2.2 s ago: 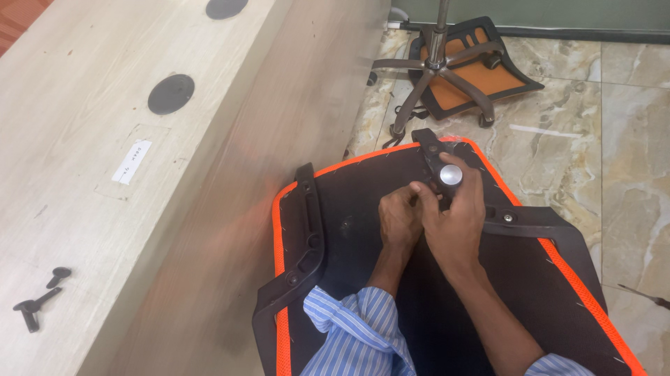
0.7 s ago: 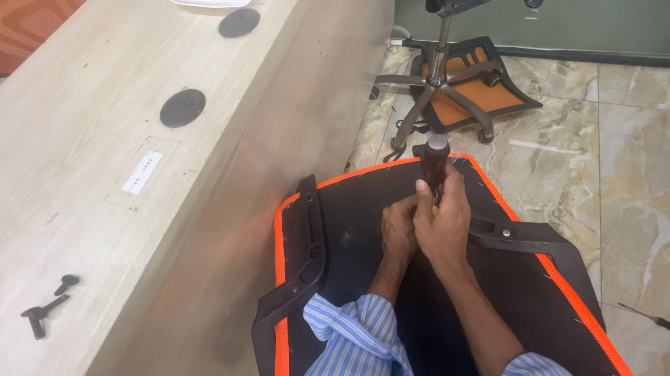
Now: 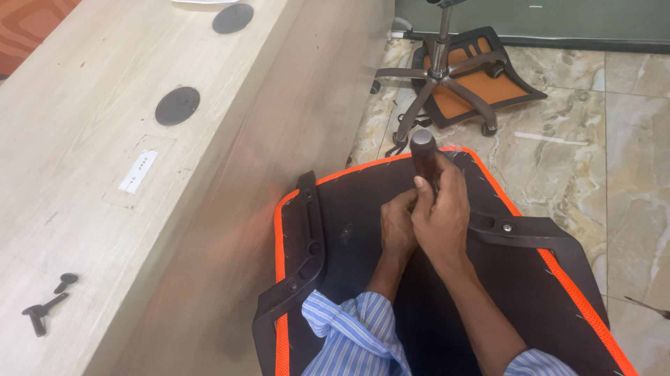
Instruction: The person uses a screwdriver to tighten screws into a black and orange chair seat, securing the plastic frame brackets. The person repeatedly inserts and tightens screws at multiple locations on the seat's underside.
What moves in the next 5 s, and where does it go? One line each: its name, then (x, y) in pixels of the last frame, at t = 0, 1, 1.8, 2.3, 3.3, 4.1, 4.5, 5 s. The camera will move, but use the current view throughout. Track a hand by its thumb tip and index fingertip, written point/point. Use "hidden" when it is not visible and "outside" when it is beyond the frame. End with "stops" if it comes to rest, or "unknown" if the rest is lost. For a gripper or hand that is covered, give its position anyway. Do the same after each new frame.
red and black screwdriver: (426, 167) (417, 175) (418, 173) (427, 173) (444, 162) (449, 165) (449, 171) (448, 172)
left hand: (433, 200)/(428, 194) (431, 200)/(424, 208) (438, 201)/(433, 197) (440, 201)/(427, 201) (445, 195)/(441, 202) (437, 201)/(436, 203) (432, 199)/(427, 194) (430, 200)/(431, 191)
right hand: (420, 179)/(434, 156) (411, 187)/(427, 163) (413, 187)/(430, 161) (417, 181)/(439, 155) (430, 174)/(449, 147) (429, 174)/(451, 147) (430, 175)/(462, 145) (426, 176)/(446, 153)

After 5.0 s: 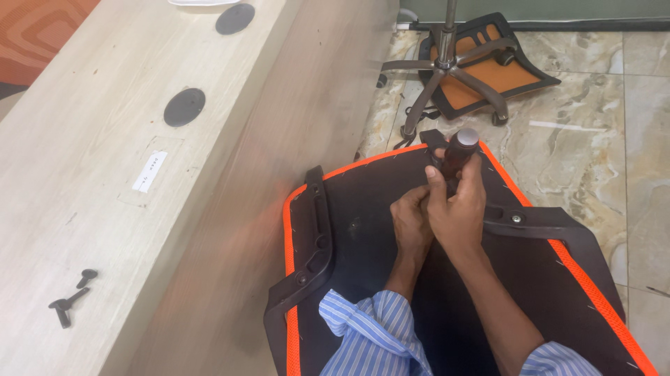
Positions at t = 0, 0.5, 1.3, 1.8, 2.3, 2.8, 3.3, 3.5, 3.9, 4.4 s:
red and black screwdriver: (452, 164) (440, 157) (457, 167) (459, 181) (398, 195) (261, 246) (148, 295) (117, 307) (98, 317) (122, 310)
long black bolt: hidden hidden hidden hidden hidden hidden (103, 315) (77, 326) (28, 349) (26, 343)
black and orange chair seat with brackets: (438, 272) (437, 276) (436, 275) (418, 276) stops
left hand: (436, 193)/(437, 184) (433, 190)/(437, 177) (432, 196)/(433, 186) (412, 203)/(414, 196) (348, 214)/(338, 203) (196, 284)/(167, 278) (76, 349)/(52, 343) (48, 361)/(21, 357) (29, 367)/outside outside
right hand: (430, 168)/(450, 144) (433, 168)/(459, 130) (443, 179)/(468, 150) (443, 183)/(474, 162) (368, 206)/(421, 157) (227, 271)/(272, 194) (116, 328)/(150, 257) (86, 335)/(126, 276) (69, 344)/(110, 290) (106, 329)/(132, 277)

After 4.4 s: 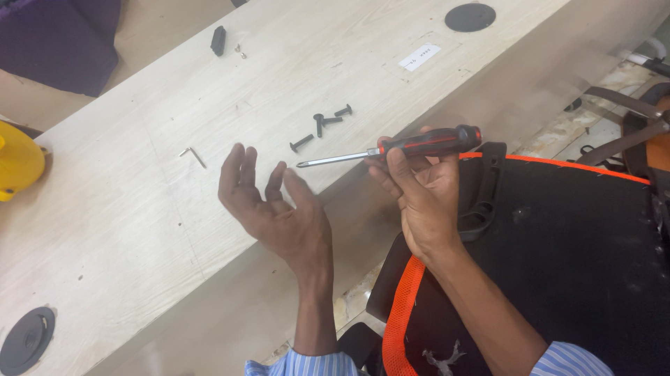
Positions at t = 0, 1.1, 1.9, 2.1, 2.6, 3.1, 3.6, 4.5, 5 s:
red and black screwdriver: (403, 147) (638, 206) outside outside outside outside outside outside outside
black and orange chair seat with brackets: (550, 276) (550, 276) (566, 290) (557, 290) (557, 294) (553, 291) (547, 288) (552, 278) (554, 282)
left hand: (291, 173)/(236, 148) (586, 211)/(594, 197) outside outside outside outside outside outside outside
right hand: (396, 152)/(417, 129) (621, 203)/(666, 198) outside outside outside outside outside outside outside

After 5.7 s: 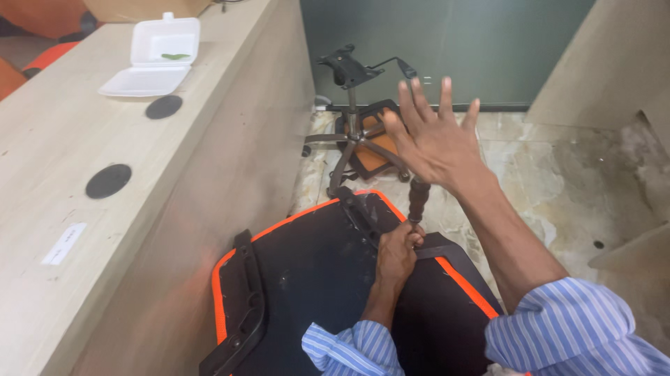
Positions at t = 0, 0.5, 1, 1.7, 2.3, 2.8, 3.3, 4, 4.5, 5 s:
red and black screwdriver: (418, 200) (425, 197) (427, 189) (426, 199) (417, 202) (427, 189) (429, 190) (450, 192) (438, 193) (455, 212)
black and orange chair seat with brackets: (359, 298) (366, 295) (365, 289) (369, 292) (380, 292) (374, 290) (373, 284) (377, 290) (374, 291) (371, 293)
left hand: (417, 234)/(424, 232) (421, 232)/(426, 230) (426, 230)/(421, 230) (424, 229)/(424, 230) (433, 243)/(426, 223) (415, 238)/(419, 243) (423, 234)/(424, 242) (421, 234)/(427, 239) (419, 241)/(420, 242) (439, 239)/(432, 238)
right hand: (387, 120)/(407, 82) (426, 95)/(432, 82) (412, 150)/(419, 182) (417, 152)/(418, 181) (410, 172)/(409, 194) (426, 157)/(418, 181) (422, 160)/(421, 186) (445, 161)/(439, 179) (430, 165)/(425, 190) (476, 175)/(464, 194)

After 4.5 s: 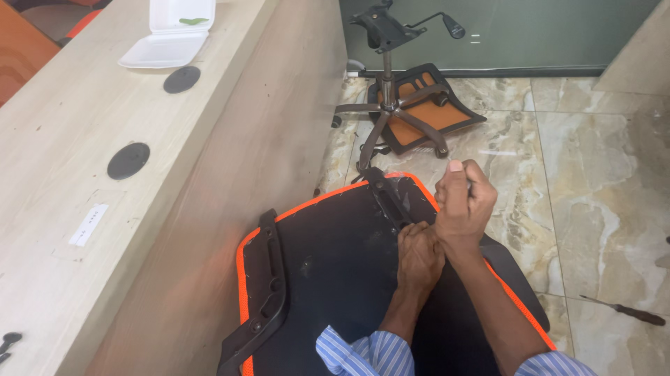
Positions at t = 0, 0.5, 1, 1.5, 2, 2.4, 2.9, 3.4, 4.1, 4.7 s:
red and black screwdriver: (462, 194) (481, 216) (488, 239) (413, 227) (310, 253) (314, 259) (331, 254) (288, 289) (263, 297) (209, 293)
black and orange chair seat with brackets: (384, 286) (380, 290) (390, 293) (393, 295) (391, 314) (386, 311) (385, 313) (372, 323) (369, 326) (361, 319)
left hand: (437, 238)/(438, 239) (460, 240)/(452, 237) (441, 227)/(441, 227) (374, 249)/(371, 243) (274, 286)/(279, 271) (268, 295)/(264, 275) (294, 338)/(265, 279) (255, 354)/(246, 323) (264, 344)/(254, 313) (247, 319)/(245, 306)
right hand: (455, 162)/(447, 189) (510, 175)/(493, 195) (449, 215)/(453, 221) (382, 227)/(399, 208) (294, 266)/(304, 243) (298, 269)/(311, 247) (315, 263)/(328, 241) (273, 308)/(285, 279) (247, 321)/(265, 284) (202, 319)/(225, 295)

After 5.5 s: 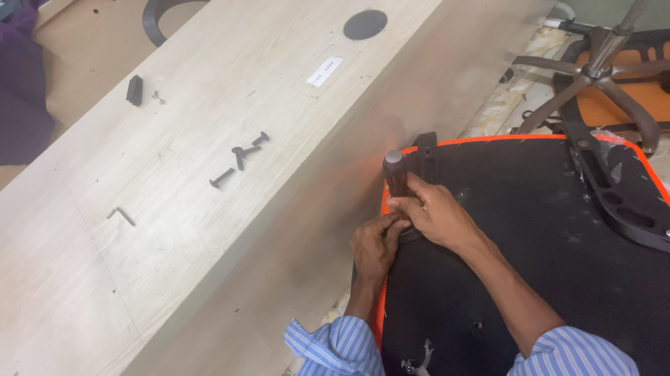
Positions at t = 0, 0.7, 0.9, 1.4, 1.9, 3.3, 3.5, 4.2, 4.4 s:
black and orange chair seat with brackets: (529, 261) (524, 257) (523, 255) (514, 249) (515, 242) (518, 248) (519, 247) (523, 251) (525, 251)
right hand: (391, 197)/(392, 186) (378, 192)/(397, 180) (382, 194)/(400, 184) (392, 198)/(405, 167) (382, 194)/(399, 166) (390, 192)/(392, 142) (381, 192)/(391, 147) (393, 188)/(400, 148) (393, 188)/(395, 148)

